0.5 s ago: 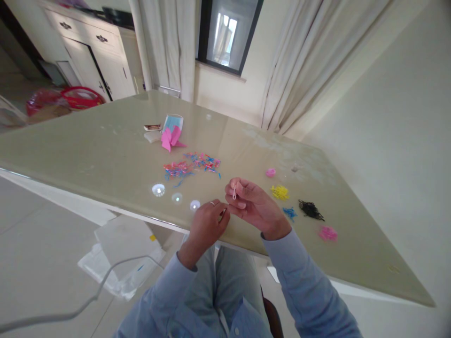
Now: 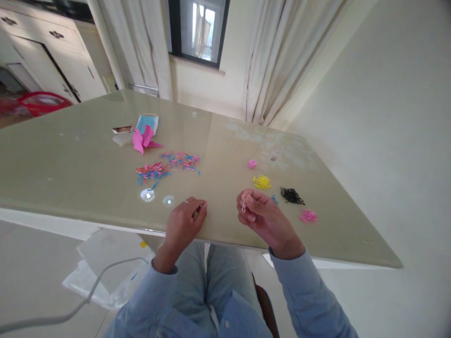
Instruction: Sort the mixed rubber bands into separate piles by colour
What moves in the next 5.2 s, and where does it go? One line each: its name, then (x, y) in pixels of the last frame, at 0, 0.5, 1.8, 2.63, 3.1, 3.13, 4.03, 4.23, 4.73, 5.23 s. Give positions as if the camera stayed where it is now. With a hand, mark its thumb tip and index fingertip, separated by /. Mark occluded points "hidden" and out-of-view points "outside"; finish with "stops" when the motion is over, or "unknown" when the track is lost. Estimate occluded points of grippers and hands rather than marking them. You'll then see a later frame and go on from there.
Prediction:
pink rubber band: (244, 205) (305, 215) hidden hidden hidden hidden hidden hidden hidden hidden
pink rubber band: hidden hidden hidden hidden hidden hidden (195, 179) (210, 184) (265, 190) (326, 210)
left hand: (205, 205)/(207, 207) (208, 206)/(206, 207) (207, 205)/(204, 205) (183, 171)/(186, 169) (186, 167)/(188, 169) (186, 167)/(187, 168) (196, 178)/(192, 186) (213, 184)/(208, 194) (266, 196)/(264, 197) (320, 207)/(316, 213)
right hand: (247, 198)/(246, 206) (307, 211)/(304, 214) (284, 223)/(276, 223) (250, 223)/(245, 223) (249, 222)/(245, 223) (249, 222)/(245, 223) (249, 223)/(244, 223) (249, 222)/(244, 222) (250, 224)/(244, 225) (248, 226)/(242, 216)

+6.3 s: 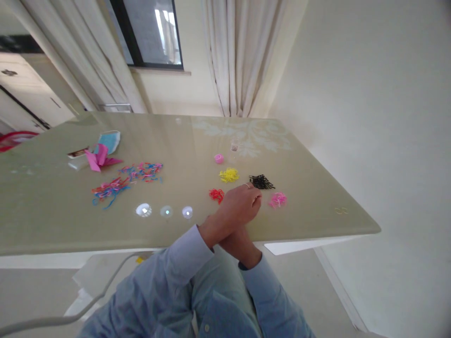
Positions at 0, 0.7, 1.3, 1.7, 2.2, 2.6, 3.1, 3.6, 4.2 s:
red rubber band: hidden hidden hidden hidden (148, 179) (183, 188) (221, 193) hidden hidden
left hand: (257, 197)/(257, 202) (152, 206)/(158, 207) (155, 211)/(162, 212) (155, 211)/(161, 213) (153, 210)/(160, 212) (153, 209)/(159, 211) (156, 209)/(160, 210) (155, 209)/(159, 210) (146, 188)/(150, 184)
right hand: (213, 225)/(206, 212) (203, 217)/(203, 219) (154, 183)/(153, 181) (152, 176)/(152, 180) (146, 185)/(157, 188) (181, 192)/(186, 196) (223, 192)/(225, 194) (222, 196)/(222, 198) (219, 209)/(218, 210)

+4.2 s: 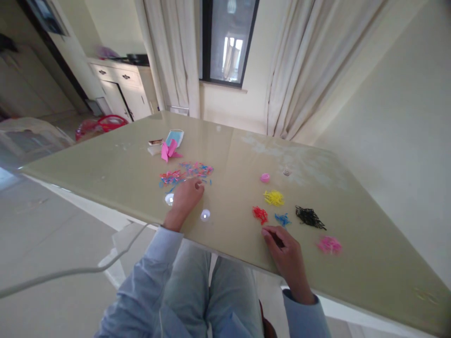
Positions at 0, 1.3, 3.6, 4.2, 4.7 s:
left hand: (201, 186)/(202, 184) (198, 173)/(201, 175) (324, 240)/(331, 244) (272, 217)/(274, 218) (211, 201)/(214, 204)

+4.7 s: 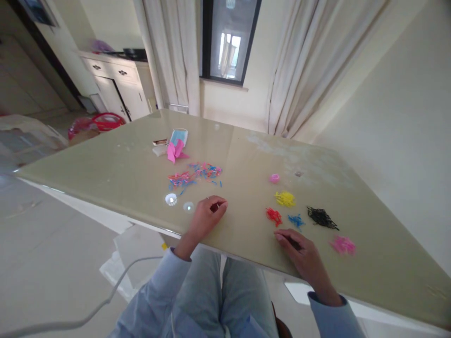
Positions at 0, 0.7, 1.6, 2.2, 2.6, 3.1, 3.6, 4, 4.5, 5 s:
red rubber band: hidden hidden (216, 184) (249, 203) (284, 211) (278, 217) hidden hidden hidden hidden
blue rubber band: hidden hidden hidden (213, 183) (213, 183) (213, 183) (213, 183) (216, 183) (219, 182) (257, 204)
left hand: (224, 204)/(226, 207) (225, 207)/(229, 209) (224, 207)/(227, 210) (224, 206)/(225, 208) (225, 206)/(224, 208) (225, 206)/(224, 208) (223, 202)/(222, 205) (210, 185)/(214, 182) (219, 184)/(220, 188) (261, 212)/(258, 212)
right hand: (278, 236)/(274, 236) (213, 181)/(212, 180) (213, 183)/(217, 187) (249, 201)/(253, 207) (285, 212)/(286, 217) (281, 214)/(276, 216) (288, 226)/(280, 224) stops

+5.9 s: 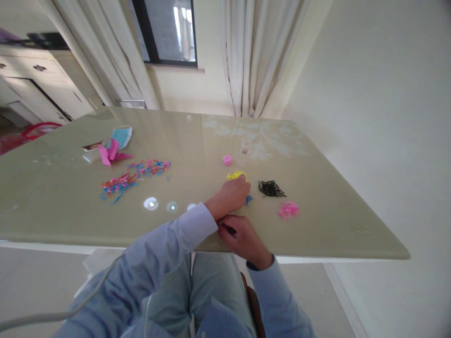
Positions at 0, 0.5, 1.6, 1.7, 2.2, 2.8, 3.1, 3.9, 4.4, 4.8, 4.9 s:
blue rubber band: (168, 177) (168, 177) (169, 178) (170, 178) (170, 177) (168, 187) (192, 199) (250, 198) hidden hidden hidden
left hand: (245, 191)/(245, 194) (219, 191)/(220, 195) (160, 207)/(164, 212) (160, 207)/(164, 212) (161, 207)/(164, 212) (160, 207)/(164, 212) (158, 207)/(163, 211) (162, 207)/(165, 211) (164, 205)/(167, 209) (131, 193)/(136, 193) (119, 195)/(124, 192)
right hand: (219, 226)/(217, 236) (218, 223)/(211, 224) (164, 183)/(169, 179) (166, 181)/(170, 181) (166, 179)/(168, 182) (168, 195)/(159, 203) (191, 202)/(192, 211) (250, 196)/(250, 199) (250, 203)/(250, 206) (243, 215)/(259, 228) (243, 215)/(258, 226)

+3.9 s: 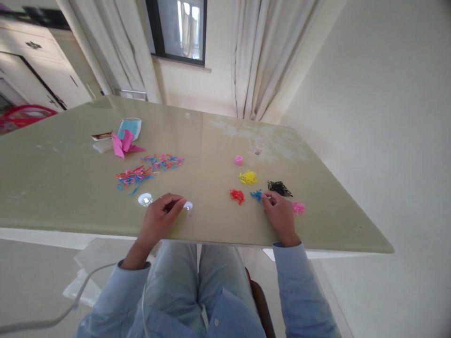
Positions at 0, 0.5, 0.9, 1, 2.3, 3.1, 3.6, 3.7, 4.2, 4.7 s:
left hand: (184, 201)/(184, 204) (186, 199)/(185, 203) (151, 185)/(154, 186) (139, 187)/(140, 184) (172, 191)/(175, 194) (266, 189)/(265, 195) (260, 184)/(258, 189) (256, 182)/(255, 187) (190, 199)/(192, 202) (184, 203)/(189, 203)
right hand: (263, 195)/(261, 197) (266, 200)/(263, 203) (259, 211)/(272, 223) (259, 211)/(271, 222) (258, 208)/(267, 221) (271, 205)/(274, 223) (285, 202)/(283, 219) (287, 201)/(284, 218) (275, 201)/(277, 218) (171, 199)/(173, 194)

